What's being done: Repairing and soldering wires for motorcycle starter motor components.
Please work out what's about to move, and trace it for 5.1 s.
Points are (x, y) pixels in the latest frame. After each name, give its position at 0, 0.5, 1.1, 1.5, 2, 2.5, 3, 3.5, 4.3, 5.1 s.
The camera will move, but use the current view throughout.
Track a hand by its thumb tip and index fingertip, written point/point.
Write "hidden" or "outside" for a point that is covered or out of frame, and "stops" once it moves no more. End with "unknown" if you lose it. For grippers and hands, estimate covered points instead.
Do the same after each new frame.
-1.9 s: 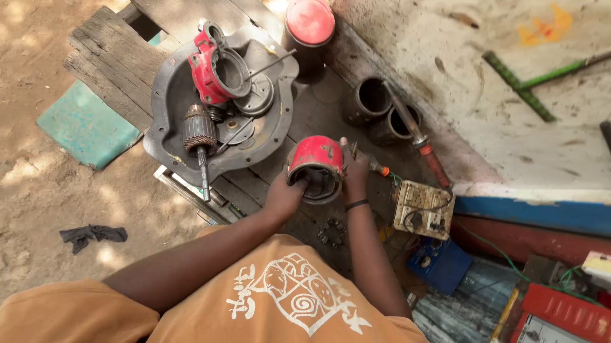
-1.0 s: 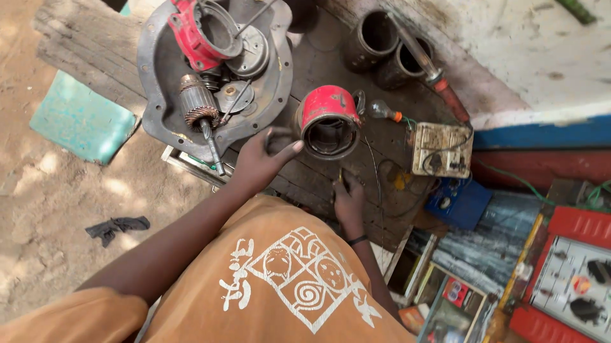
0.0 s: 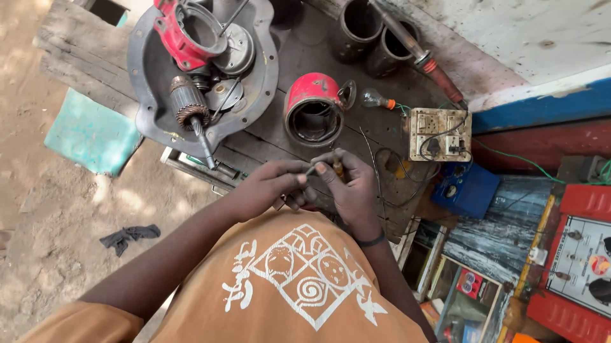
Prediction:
short black wire with stripped copper end: (307, 172) (325, 181) (328, 168) (313, 151) (274, 114) (299, 31) (296, 32) (278, 54) (315, 60) (344, 82)
yellow-handled tester screwdriver: (338, 168) (358, 175) (381, 170) (371, 130) (366, 80) (366, 83) (359, 95) (360, 104) (384, 84) (384, 101)
left hand: (302, 179)/(318, 175) (321, 181)/(327, 187) (323, 172)/(323, 177) (309, 157)/(306, 166) (270, 118)/(275, 123) (296, 32)/(297, 39) (293, 31)/(296, 40) (274, 54)/(279, 61) (308, 61)/(309, 77) (337, 85)/(331, 103)
right hand: (318, 167)/(317, 164) (339, 172)/(339, 174) (376, 175)/(375, 153) (377, 135)/(380, 129) (363, 79)/(368, 76) (367, 76)/(370, 80) (365, 92)/(367, 96) (361, 104)/(365, 102) (401, 96)/(397, 88) (400, 114)/(406, 100)

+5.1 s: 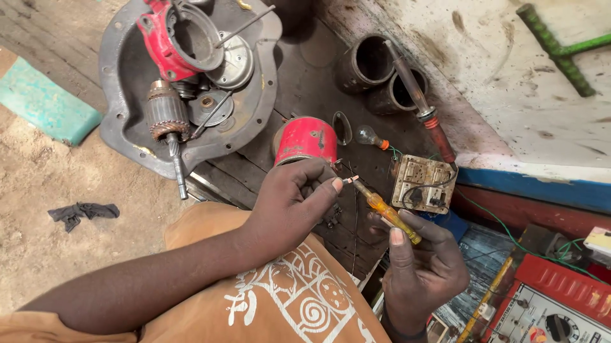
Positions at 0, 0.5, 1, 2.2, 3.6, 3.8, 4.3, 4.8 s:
short black wire with stripped copper end: (346, 181) (340, 178) (341, 181) (339, 177) (326, 156) (319, 154) (319, 176) (316, 184)
yellow-handled tester screwdriver: (384, 209) (378, 210) (375, 210) (374, 206) (351, 144) (355, 138) (373, 195) (363, 199)
left hand: (338, 184)/(327, 199) (333, 180)/(328, 197) (333, 183)/(327, 201) (332, 177)/(332, 192) (316, 156)/(324, 173) (307, 154)/(316, 169) (315, 166)/(317, 184) (313, 176)/(316, 192)
right hand: (397, 229)/(406, 215) (390, 229)/(397, 219) (387, 228)/(395, 217) (384, 223)/(390, 212) (354, 145)/(355, 144) (362, 145)/(360, 143) (393, 209)/(397, 198) (374, 212)/(382, 205)

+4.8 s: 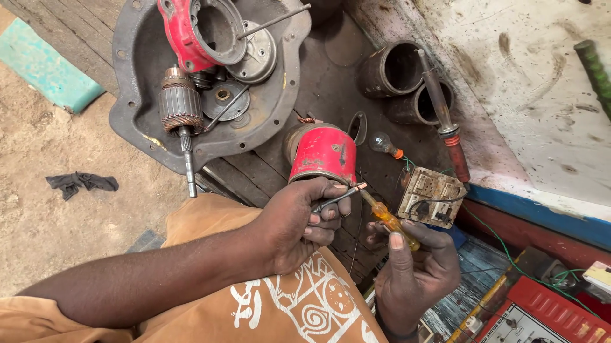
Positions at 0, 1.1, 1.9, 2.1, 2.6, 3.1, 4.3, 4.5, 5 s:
short black wire with stripped copper end: (341, 196) (343, 193) (350, 190) (351, 190) (331, 175) (333, 168) (339, 184) stops
yellow-handled tester screwdriver: (387, 217) (386, 215) (391, 219) (393, 217) (368, 143) (386, 145) (376, 213) (375, 214) (403, 208)
left hand: (338, 187)/(340, 205) (340, 184)/(341, 203) (345, 187)/(333, 201) (346, 187)/(331, 201) (324, 163)/(324, 182) (320, 169)/(323, 192) (326, 184)/(321, 205) stops
right hand: (397, 233)/(406, 227) (397, 232)/(406, 225) (403, 235)/(412, 231) (405, 232)/(413, 226) (369, 143)/(373, 144) (395, 156)/(393, 155) (389, 227)/(398, 224) (388, 228)/(396, 225) (419, 227)/(417, 221)

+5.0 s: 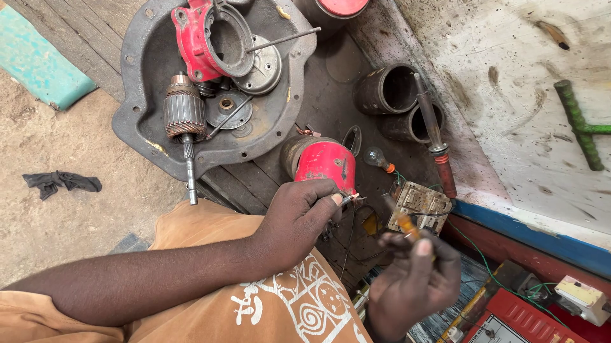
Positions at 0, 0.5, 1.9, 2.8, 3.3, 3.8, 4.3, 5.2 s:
short black wire with stripped copper end: (347, 198) (343, 191) (354, 188) (354, 196) (352, 195) (350, 190) (346, 178) (354, 195)
yellow-handled tester screwdriver: (406, 223) (364, 166) (424, 236) (383, 225) (388, 228) (376, 163) (368, 159) (398, 228)
left hand: (336, 196)/(330, 219) (332, 190)/(327, 207) (340, 190)/(342, 203) (341, 203)/(333, 211) (339, 200)/(330, 211) (338, 197)/(332, 206) (336, 185)/(332, 193) (345, 204)/(342, 206)
right hand: (420, 241)/(418, 235) (367, 168)/(370, 166) (442, 260)/(444, 253) (394, 242)/(404, 241) (404, 248)/(411, 245) (379, 166)/(383, 166) (372, 162)/(375, 161) (411, 242)/(419, 237)

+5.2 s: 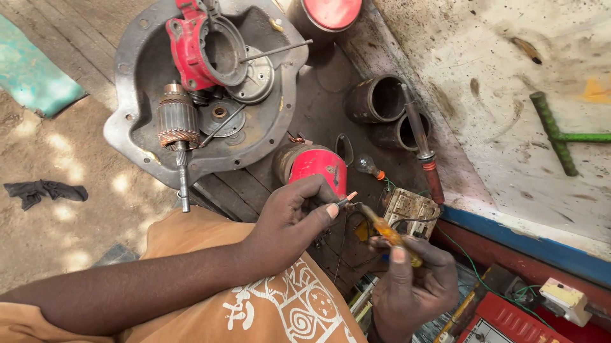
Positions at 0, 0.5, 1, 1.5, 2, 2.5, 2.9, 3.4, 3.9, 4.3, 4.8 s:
short black wire with stripped copper end: (344, 201) (347, 210) (347, 225) (352, 251) (365, 250) (344, 231) (344, 234) (345, 235) (344, 233) (338, 217) (336, 201)
yellow-handled tester screwdriver: (387, 232) (408, 213) (406, 228) (406, 246) (420, 249) (395, 259) (382, 261) (376, 261) (374, 257) (372, 181) (352, 163)
left hand: (335, 209)/(332, 211) (338, 217)/(336, 218) (335, 235)/(330, 237) (340, 262)/(332, 260) (357, 260)/(350, 263) (338, 236)/(329, 240) (337, 240)/(328, 240) (339, 242)/(328, 242) (338, 240)/(328, 240) (332, 223)/(326, 226) (329, 207)/(325, 212)
right hand: (399, 244)/(407, 240) (400, 235)/(406, 209) (394, 249)/(393, 224) (375, 248)/(375, 236) (387, 250)/(387, 237) (393, 267)/(405, 254) (383, 269)/(393, 263) (375, 268)/(385, 263) (375, 267)/(383, 260) (376, 185)/(377, 184) (354, 161)/(351, 163)

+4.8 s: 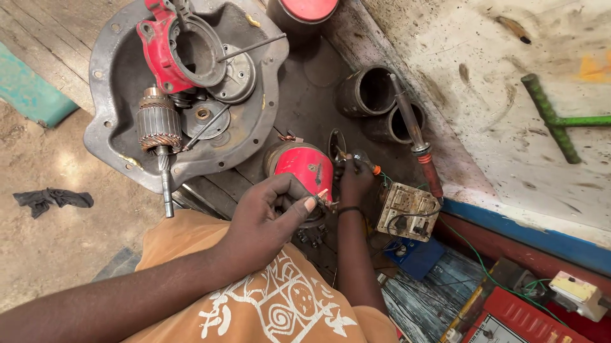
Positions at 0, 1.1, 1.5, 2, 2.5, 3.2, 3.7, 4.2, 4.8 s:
short black wire with stripped copper end: (318, 196) (322, 215) (322, 214) (323, 208) (319, 192) (334, 205) (333, 215) (334, 213) (311, 200)
yellow-handled tester screwdriver: (347, 157) (357, 237) (357, 236) (396, 212) (341, 161) (368, 231) (367, 232) (377, 232) (347, 162)
left hand: (311, 203)/(308, 208) (315, 225)/(304, 222) (317, 223)/(305, 223) (316, 216)/(305, 218) (314, 202)/(304, 205) (323, 206)/(323, 217) (326, 212)/(328, 223) (327, 209)/(330, 221) (308, 190)/(314, 205)
right hand: (349, 155)/(346, 157) (365, 243)/(369, 238) (364, 240)/(369, 237) (405, 218)/(403, 217) (340, 156)/(346, 158) (378, 235)/(382, 227) (375, 238)/(381, 228) (386, 238)/(390, 229) (342, 156)/(348, 155)

